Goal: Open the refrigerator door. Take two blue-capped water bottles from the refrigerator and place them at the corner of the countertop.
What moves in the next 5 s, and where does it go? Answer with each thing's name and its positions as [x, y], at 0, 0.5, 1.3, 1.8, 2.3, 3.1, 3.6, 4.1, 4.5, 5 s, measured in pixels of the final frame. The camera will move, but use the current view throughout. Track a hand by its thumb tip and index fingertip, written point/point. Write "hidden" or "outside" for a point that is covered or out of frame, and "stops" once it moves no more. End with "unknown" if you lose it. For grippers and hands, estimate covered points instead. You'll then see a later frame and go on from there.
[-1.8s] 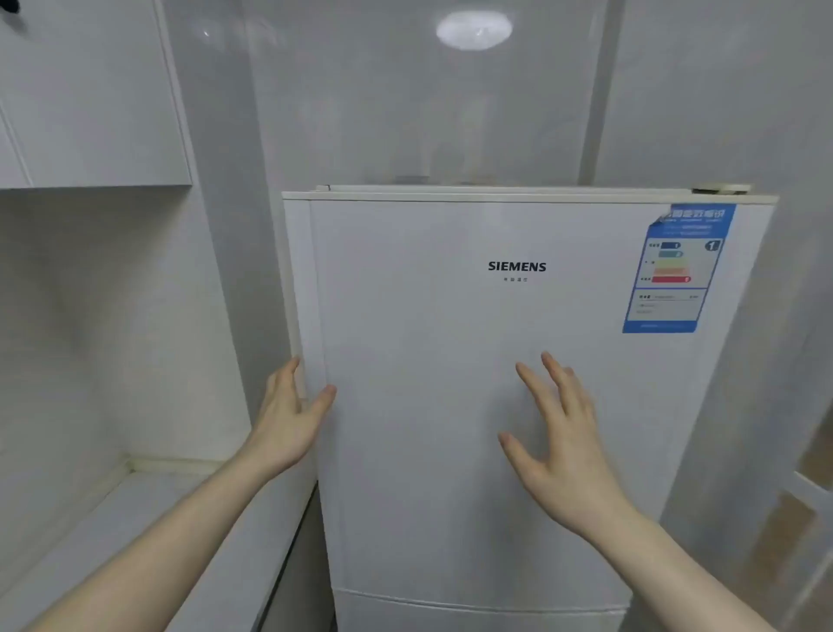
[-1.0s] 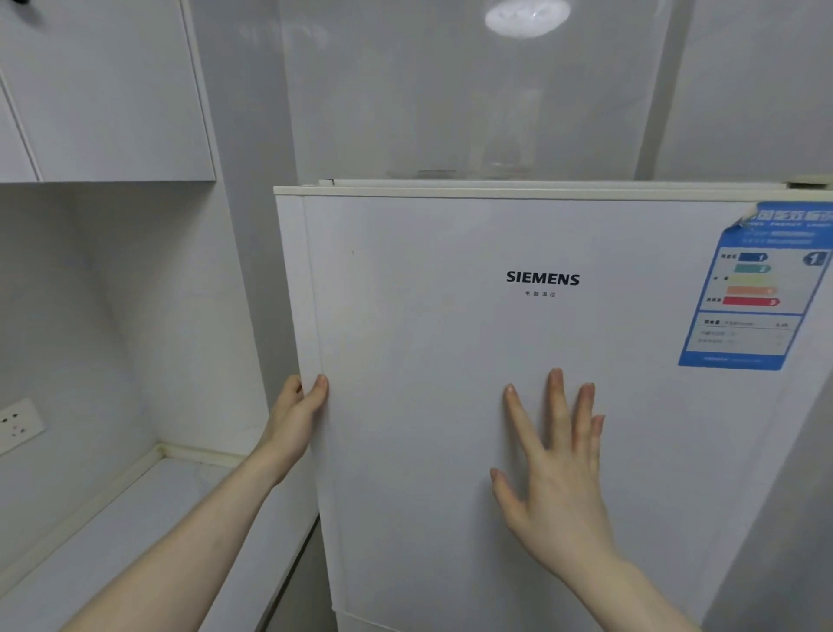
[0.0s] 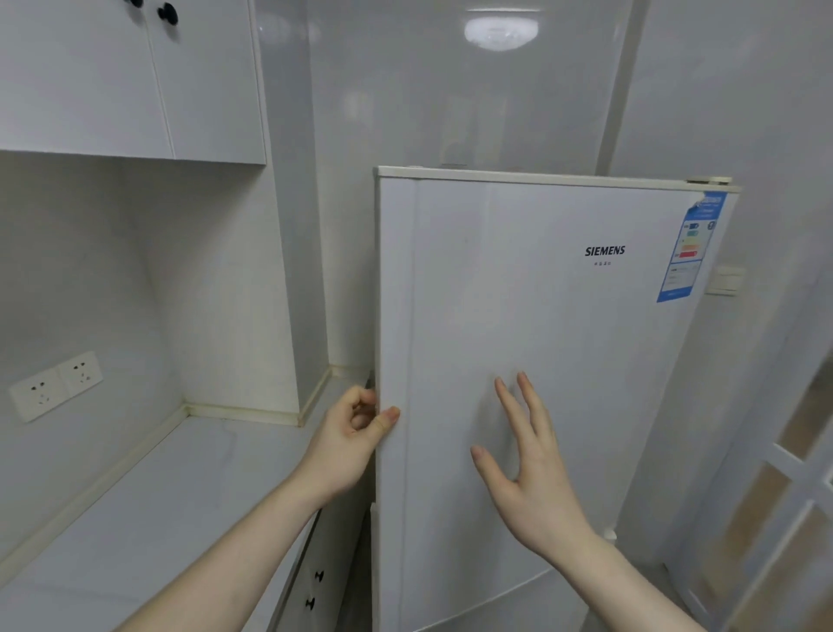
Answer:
white upper refrigerator door: [534, 391] [601, 505] outside outside outside outside stops
small blue-capped bottle with blue label: hidden hidden [739, 557] [739, 557] [739, 557] [739, 557] [741, 527] [677, 526] [627, 553] outside
small blue-capped bottle with blue label: hidden hidden outside outside outside outside outside [832, 564] [814, 574] [650, 627]
left hand: [394, 411]/[387, 413] [457, 549]/[472, 519] [451, 568]/[498, 572] [465, 553]/[504, 559] [566, 560]/[605, 564] outside outside outside outside/[827, 553] outside
right hand: [475, 448]/[497, 380] [534, 597]/[581, 495] outside/[597, 618] outside outside outside outside outside outside outside

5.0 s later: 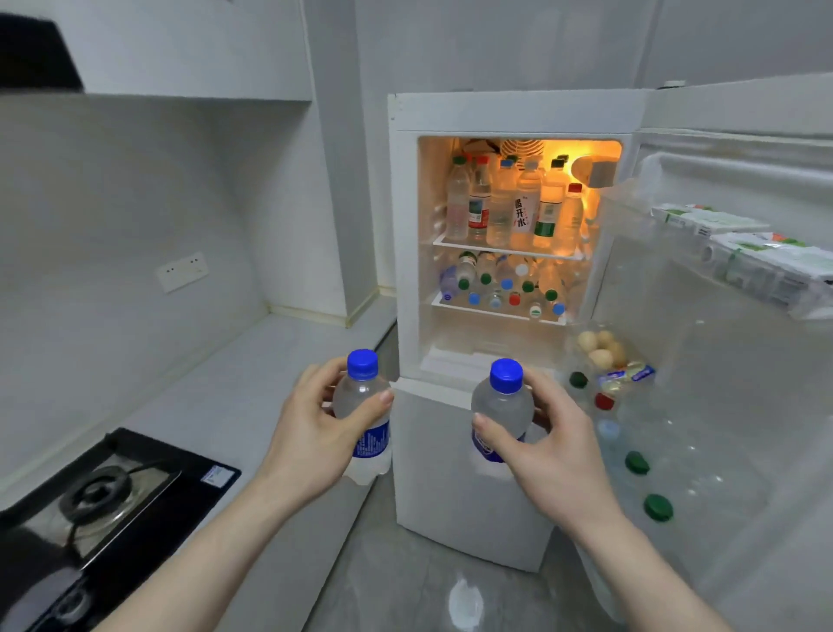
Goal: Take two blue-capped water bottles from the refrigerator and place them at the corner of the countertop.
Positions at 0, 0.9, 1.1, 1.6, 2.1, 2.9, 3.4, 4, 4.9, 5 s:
small blue-capped bottle with blue label: [364, 417] outside outside hidden hidden hidden hidden hidden hidden hidden
small blue-capped bottle with blue label: [501, 414] outside outside outside hidden hidden hidden hidden hidden hidden
left hand: [384, 392]/[372, 367] outside unknown
right hand: [473, 422]/[488, 378] outside outside unknown

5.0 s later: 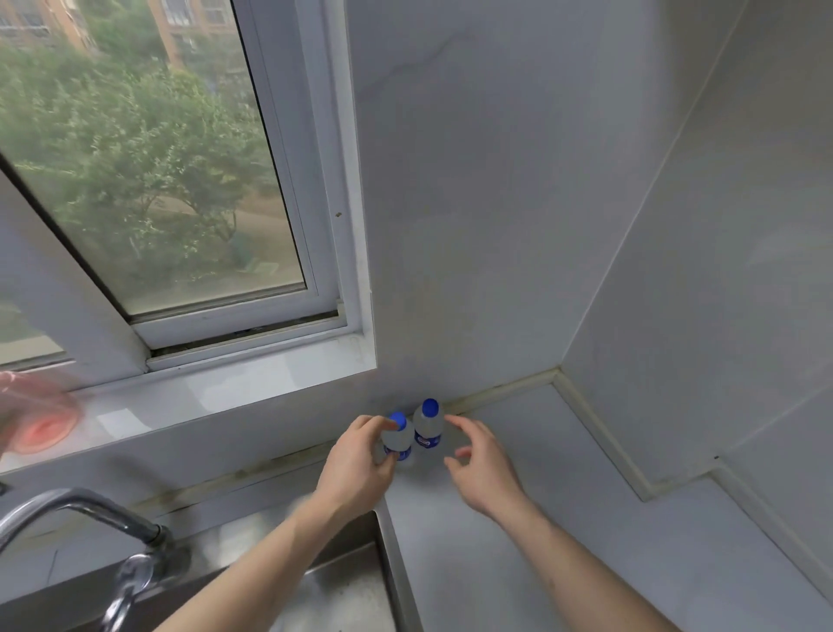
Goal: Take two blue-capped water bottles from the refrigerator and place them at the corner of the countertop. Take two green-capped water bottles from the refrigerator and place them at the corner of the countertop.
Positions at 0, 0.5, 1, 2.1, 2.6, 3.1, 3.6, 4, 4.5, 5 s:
left hand: [391, 457]/[397, 431] outside/[438, 626] outside unknown
right hand: [450, 459]/[448, 417] outside/[542, 611] outside unknown

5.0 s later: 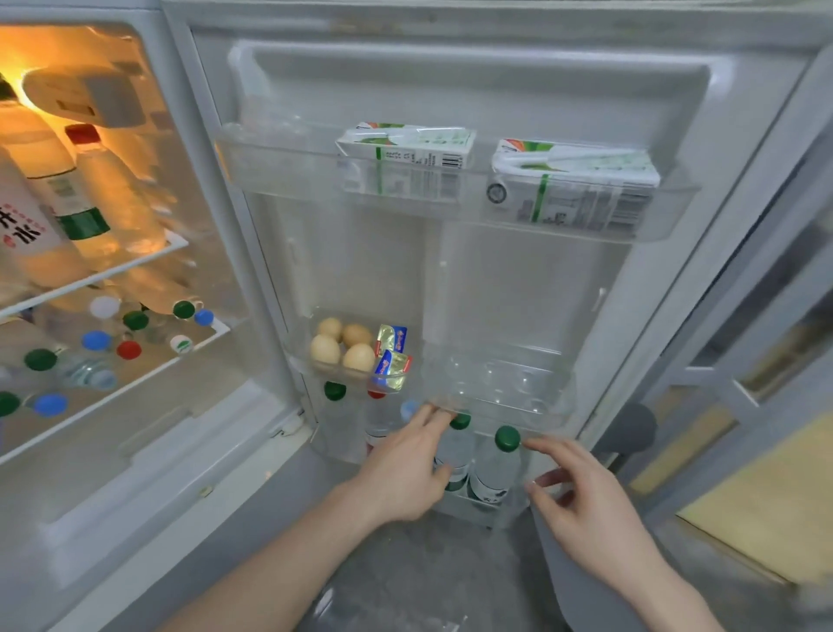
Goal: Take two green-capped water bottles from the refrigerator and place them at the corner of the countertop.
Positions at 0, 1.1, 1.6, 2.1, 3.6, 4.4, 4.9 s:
green-capped water bottle: [456, 455] [461, 479] [426, 543] outside hidden hidden hidden
green-capped water bottle: [495, 468] [504, 483] [503, 513] outside hidden hidden hidden
left hand: [447, 463]/[457, 416] [466, 480]/[462, 459] [430, 554]/[423, 517] outside unknown
right hand: [529, 484]/[517, 448] [500, 486]/[494, 452] [509, 527]/[500, 509] outside unknown

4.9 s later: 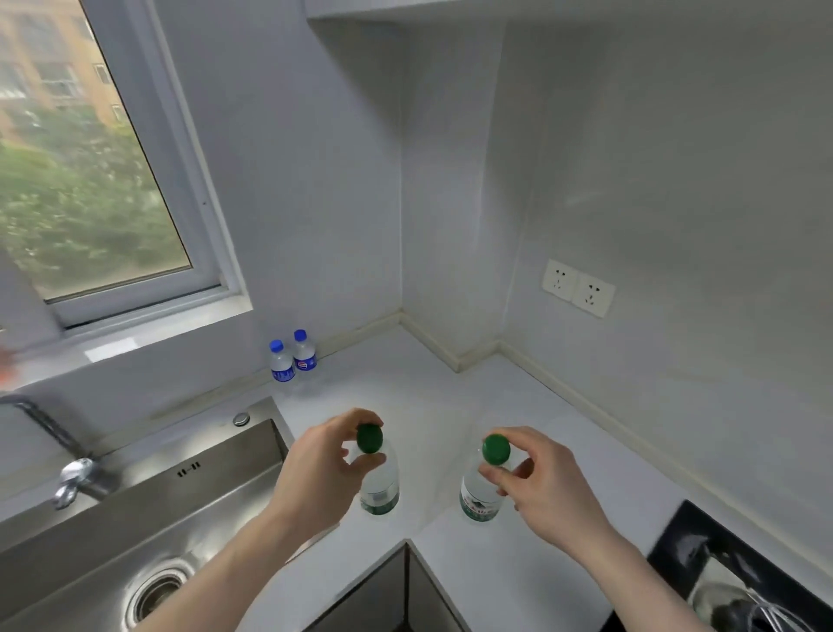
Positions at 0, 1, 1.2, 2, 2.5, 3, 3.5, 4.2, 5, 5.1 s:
green-capped water bottle: [376, 470] [346, 363] [341, 346] [326, 327] [321, 321] stops
green-capped water bottle: [485, 480] [418, 364] [407, 351] [381, 332] [371, 326] [349, 318] [343, 319] stops
left hand: [381, 457]/[382, 428] [352, 349]/[348, 331] [347, 334]/[344, 318] [323, 315]/[326, 305] [314, 306]/[319, 297] [311, 305]/[320, 303] [308, 306]/[316, 307] [303, 306]/[321, 290] [381, 359]/[397, 342] [403, 369]/[422, 352]
right hand: [482, 470]/[484, 447] [414, 353]/[416, 342] [405, 343]/[405, 332] [379, 322]/[380, 314] [369, 315]/[370, 308] [348, 307]/[345, 298] [343, 303]/[340, 295] [350, 310]/[343, 287] [436, 386]/[441, 352] [462, 400]/[468, 365]

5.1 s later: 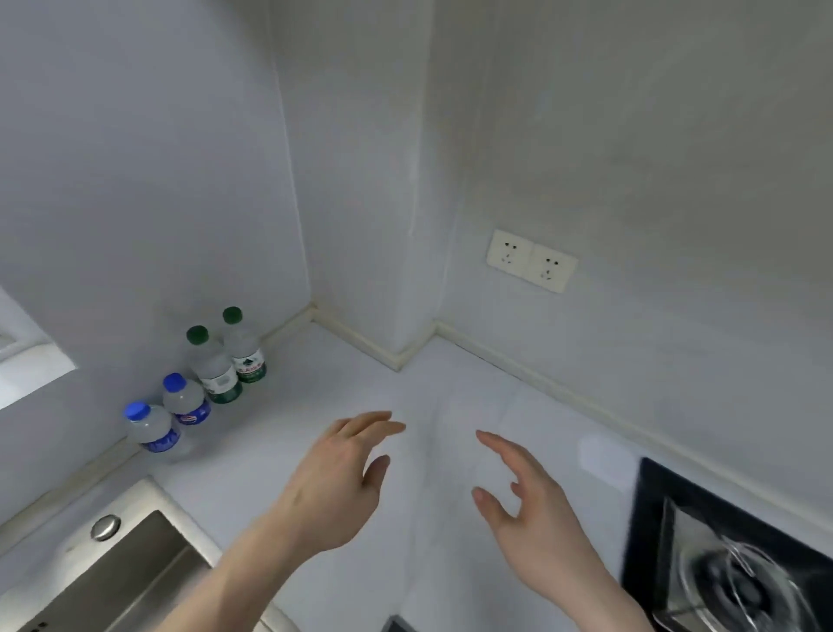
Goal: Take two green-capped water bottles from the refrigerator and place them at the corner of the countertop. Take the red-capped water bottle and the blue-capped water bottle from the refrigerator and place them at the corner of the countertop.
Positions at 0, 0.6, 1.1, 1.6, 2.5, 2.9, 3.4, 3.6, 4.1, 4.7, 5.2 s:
left hand: [379, 450]/[402, 415] outside unknown

